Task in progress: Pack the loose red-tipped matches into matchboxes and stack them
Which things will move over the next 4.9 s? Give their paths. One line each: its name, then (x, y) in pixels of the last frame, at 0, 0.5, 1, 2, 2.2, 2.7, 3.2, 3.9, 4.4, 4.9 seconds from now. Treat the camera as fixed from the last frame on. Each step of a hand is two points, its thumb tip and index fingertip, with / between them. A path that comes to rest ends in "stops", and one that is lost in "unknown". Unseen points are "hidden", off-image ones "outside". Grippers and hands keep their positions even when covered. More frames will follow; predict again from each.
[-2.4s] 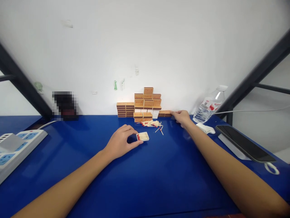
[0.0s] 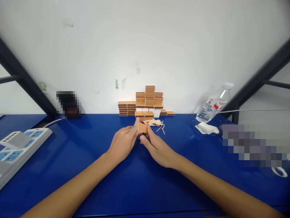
brown matchbox sleeve: (143, 128) (133, 111) (131, 99) stops
white matchbox tray: hidden hidden hidden hidden (157, 138) (151, 145) (142, 140) stops
white matchbox tray: hidden hidden hidden hidden (162, 135) (165, 133) (167, 138) (167, 145) stops
white matchbox tray: hidden hidden hidden hidden (164, 133) (167, 131) (178, 135) (179, 135) stops
red-tipped match: (163, 131) (163, 131) (163, 131) (163, 131) (163, 131) (163, 131) (163, 131) (163, 131) (144, 140) (144, 144)
red-tipped match: (159, 130) (159, 130) (159, 130) (159, 130) (159, 130) (159, 130) (159, 130) (159, 130) (157, 133) (156, 136)
left hand: (140, 132)/(143, 118) (132, 113)/(132, 107) (130, 100)/(129, 99) (133, 128)/(132, 130) (141, 137)/(139, 135) (147, 150)/(149, 137) (140, 145)/(143, 134) (142, 146)/(143, 140) stops
right hand: (140, 137)/(141, 122) (145, 129)/(144, 120) (165, 117)/(164, 119) unknown

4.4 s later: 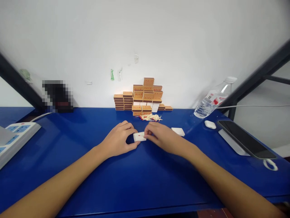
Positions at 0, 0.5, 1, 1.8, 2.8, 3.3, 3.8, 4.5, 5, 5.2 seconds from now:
white matchbox tray: (140, 137) (141, 137) (141, 138) (142, 141) (144, 140) (142, 136) (141, 134) (143, 138) (142, 137) (141, 136)
red-tipped match: (155, 127) (153, 131) (141, 138) hidden hidden hidden hidden hidden hidden hidden
red-tipped match: hidden hidden hidden hidden (157, 123) (149, 121) (142, 131) hidden hidden hidden
right hand: (147, 134)/(149, 137) (153, 129)/(156, 132) (146, 135)/(147, 137) (146, 139)/(146, 140) (158, 124)/(156, 123) (150, 123)/(147, 123) (144, 130)/(144, 131) (151, 119)/(150, 116) (150, 119)/(148, 120) (150, 119)/(149, 122)

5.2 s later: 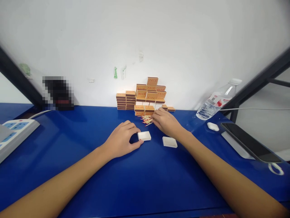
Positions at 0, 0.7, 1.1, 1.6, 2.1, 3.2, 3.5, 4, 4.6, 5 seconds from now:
small bunch of red-tipped matches: (148, 121) (144, 132) (145, 136) (145, 137) hidden hidden hidden hidden hidden hidden
red-tipped match: hidden hidden hidden (151, 131) (150, 130) (146, 135) (147, 135) (144, 137) (145, 137) hidden
right hand: (152, 119)/(152, 122) (146, 132)/(145, 132) (150, 139)/(151, 137) (154, 130)/(155, 133) (155, 127)/(157, 130) (149, 133)/(151, 135) (151, 131)/(150, 130) (150, 132)/(149, 133) (150, 134)/(150, 136) (150, 136)/(149, 139)

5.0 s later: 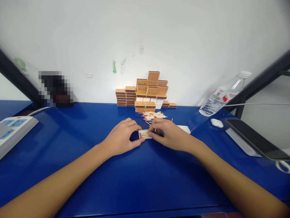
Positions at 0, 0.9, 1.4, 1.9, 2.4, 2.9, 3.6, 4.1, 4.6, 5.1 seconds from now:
white matchbox tray: (145, 134) (146, 135) (146, 135) (146, 136) (147, 136) (148, 146) (144, 137) (148, 142) (145, 138) (146, 137)
red-tipped match: hidden (148, 123) (150, 125) (145, 134) hidden hidden hidden hidden hidden hidden
red-tipped match: hidden hidden hidden (147, 124) (147, 124) (144, 130) (144, 136) hidden hidden hidden
red-tipped match: hidden hidden hidden hidden hidden hidden hidden (161, 124) (145, 136) hidden
left hand: (143, 139)/(142, 133) (144, 140)/(143, 133) (145, 139)/(144, 133) (145, 140)/(144, 134) (146, 142)/(145, 136) (144, 151)/(142, 145) (141, 143)/(139, 137) (144, 148)/(144, 141) (142, 142)/(141, 137) (142, 143)/(141, 138)
right hand: (151, 133)/(149, 136) (150, 132)/(149, 135) (154, 126)/(161, 131) (150, 131)/(151, 134) (150, 128)/(151, 131) (146, 125)/(148, 128) (150, 131)/(151, 133) (163, 120)/(164, 122) (151, 130)/(153, 133) (152, 122)/(154, 124)

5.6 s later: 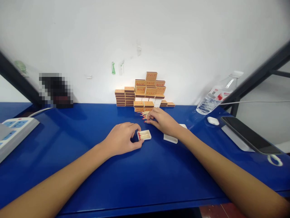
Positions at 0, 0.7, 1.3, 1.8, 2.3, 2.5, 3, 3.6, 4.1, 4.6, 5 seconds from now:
red-tipped match: (147, 121) (142, 133) hidden hidden hidden hidden hidden hidden hidden hidden hidden
red-tipped match: (170, 119) (170, 119) (169, 119) (161, 116) hidden hidden hidden hidden hidden hidden hidden
small bunch of red-tipped matches: hidden hidden hidden hidden (146, 118) (147, 119) (148, 120) (147, 132) (145, 132) stops
right hand: (146, 121)/(148, 121) (145, 129)/(147, 131) (169, 118)/(170, 120) (163, 116)/(165, 119) (149, 120)/(148, 120) (148, 119)/(149, 120) (149, 120)/(150, 122) (152, 131)/(153, 132) (150, 130)/(150, 132) (149, 131)/(150, 133) (149, 132)/(151, 134)

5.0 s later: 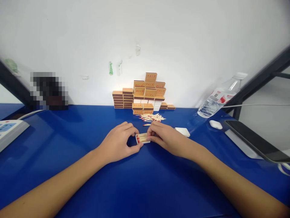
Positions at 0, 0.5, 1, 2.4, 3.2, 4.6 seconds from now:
red-tipped match: (147, 125) (147, 125) (146, 125) (145, 136) hidden hidden
red-tipped match: hidden hidden hidden hidden (155, 120) (145, 130)
right hand: (148, 136)/(151, 139) (147, 137)/(150, 140) (148, 125)/(150, 125) (150, 133)/(152, 137) (157, 122)/(159, 125) (150, 131)/(151, 134)

